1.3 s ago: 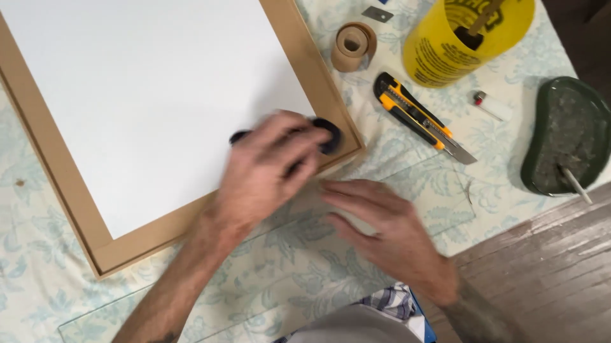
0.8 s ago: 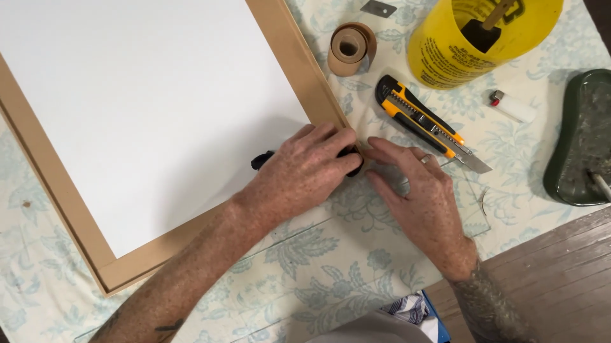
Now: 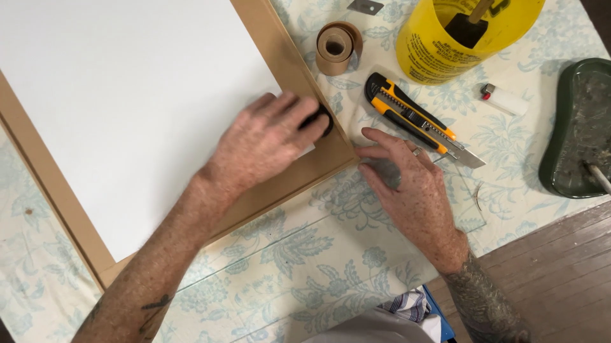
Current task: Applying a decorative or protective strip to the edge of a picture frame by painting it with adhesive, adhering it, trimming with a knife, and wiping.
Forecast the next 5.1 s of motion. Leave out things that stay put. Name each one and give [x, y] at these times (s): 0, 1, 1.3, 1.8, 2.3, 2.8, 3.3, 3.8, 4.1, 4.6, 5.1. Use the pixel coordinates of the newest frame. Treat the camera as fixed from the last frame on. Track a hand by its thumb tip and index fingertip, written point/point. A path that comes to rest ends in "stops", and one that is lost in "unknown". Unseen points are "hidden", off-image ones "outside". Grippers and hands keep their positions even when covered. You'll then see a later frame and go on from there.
black wiping cloth: [313, 121] [250, 147] [271, 145] [322, 140] [384, 169] [350, 178] [256, 218] [138, 283] [109, 301] [147, 273] [215, 228]
left hand: [307, 140]/[326, 118] [328, 143]/[341, 142] [323, 152]/[355, 142] [346, 122]/[342, 105] [376, 296]/[369, 229] outside/[269, 340] outside outside outside outside outside
right hand: [361, 169]/[364, 134] [367, 176]/[382, 128] [377, 177]/[392, 132] [398, 190]/[403, 136] [363, 149]/[359, 135] [352, 176]/[335, 164] [277, 212]/[261, 207] [165, 265]/[155, 261] [139, 280]/[127, 278] [182, 259]/[159, 260] [241, 213]/[210, 213]

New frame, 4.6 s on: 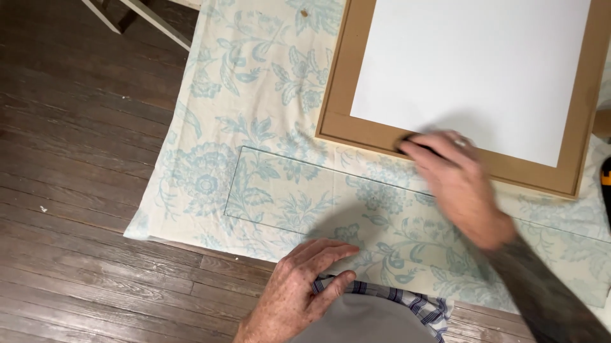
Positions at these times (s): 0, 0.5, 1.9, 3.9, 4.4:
black wiping cloth: [418, 146] [466, 159] outside outside outside
wooden picture frame with white backing: [473, 52] [473, 52] [473, 52] outside [533, 19]
left hand: [353, 273]/[360, 249] [348, 270]/[354, 247] [330, 159]/[313, 120] unknown
right hand: [412, 158]/[399, 143] [461, 164]/[448, 145] outside outside outside

